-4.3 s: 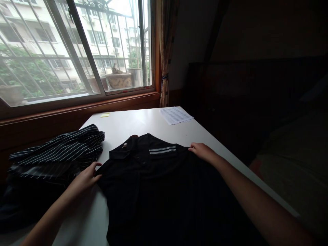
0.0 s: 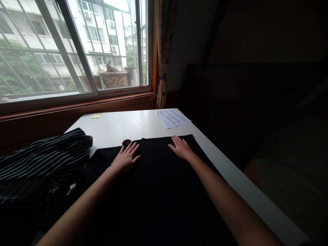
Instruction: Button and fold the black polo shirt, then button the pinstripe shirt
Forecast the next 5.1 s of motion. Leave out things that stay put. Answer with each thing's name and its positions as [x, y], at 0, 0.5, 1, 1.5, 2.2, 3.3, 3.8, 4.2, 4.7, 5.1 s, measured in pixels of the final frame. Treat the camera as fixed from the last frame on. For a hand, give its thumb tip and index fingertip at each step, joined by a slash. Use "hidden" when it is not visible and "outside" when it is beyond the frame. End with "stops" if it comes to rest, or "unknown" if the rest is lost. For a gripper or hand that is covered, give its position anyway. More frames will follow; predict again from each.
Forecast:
black polo shirt: [154, 184] [157, 192] [157, 192] [157, 192] [157, 192] [159, 188] [159, 186] stops
right hand: [169, 145]/[172, 138] [184, 141]/[187, 135] [184, 163]/[186, 152] [208, 162]/[208, 154] [214, 171]/[219, 173] [229, 174]/[233, 169] unknown

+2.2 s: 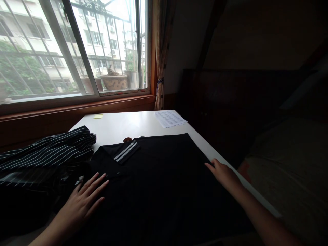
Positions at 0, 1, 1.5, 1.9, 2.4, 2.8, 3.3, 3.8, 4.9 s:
left hand: [101, 199]/[108, 182] outside/[120, 233] unknown
right hand: [206, 164]/[211, 166] [219, 166]/[223, 163] unknown

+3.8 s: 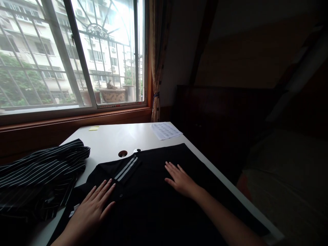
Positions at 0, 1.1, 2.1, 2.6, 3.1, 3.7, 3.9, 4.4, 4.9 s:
left hand: [112, 204]/[115, 184] [120, 174]/[118, 164] stops
right hand: [167, 178]/[166, 165] [145, 175]/[145, 163] [160, 156]/[160, 150] [179, 146]/[180, 141] [180, 147]/[179, 144] [171, 160]/[169, 153] [190, 159]/[190, 152] [184, 190]/[179, 174] [226, 187]/[221, 174]

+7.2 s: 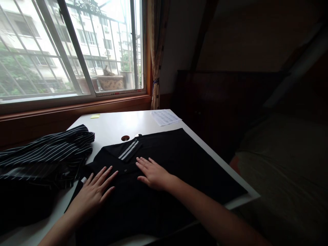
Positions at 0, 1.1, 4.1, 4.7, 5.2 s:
black polo shirt: [154, 180] [154, 180] hidden [151, 167] [150, 168]
right hand: [140, 179]/[137, 163] [201, 156]/[198, 150] unknown

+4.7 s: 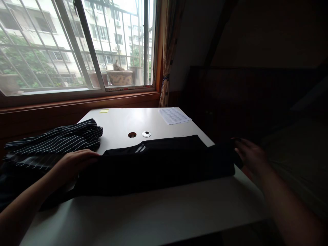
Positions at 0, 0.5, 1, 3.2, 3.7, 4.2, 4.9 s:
black polo shirt: [156, 166] [154, 163] [152, 163] [148, 184] [151, 181] stops
left hand: [96, 161]/[99, 158] [110, 154]/[110, 155] [109, 153]/[112, 153] unknown
right hand: [236, 142]/[234, 140] [198, 139]/[199, 136] [145, 151]/[143, 148] [197, 149]/[198, 150] [197, 143]/[197, 146] [191, 143]/[193, 146] [195, 141]/[195, 143]

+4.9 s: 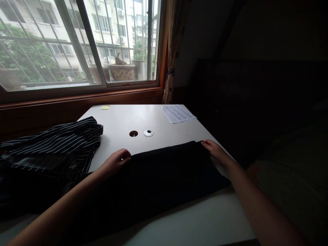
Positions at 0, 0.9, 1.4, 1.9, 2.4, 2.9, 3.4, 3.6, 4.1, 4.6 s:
left hand: [132, 159]/[131, 159] [132, 159]/[135, 154] [133, 157]/[136, 154] [128, 163]/[129, 157] [128, 160]/[128, 158] [116, 165]/[117, 161] [133, 172]/[137, 158] [124, 174]/[129, 160] [80, 186]/[88, 172] [80, 180]/[83, 168]
right hand: [201, 143]/[201, 145] [209, 165]/[207, 150] [221, 175]/[215, 162] [193, 144]/[191, 144] [195, 143]/[194, 143] [189, 140]/[188, 140] [155, 171]/[151, 156] [175, 160]/[172, 148] [197, 156]/[193, 147] [210, 166]/[217, 168]

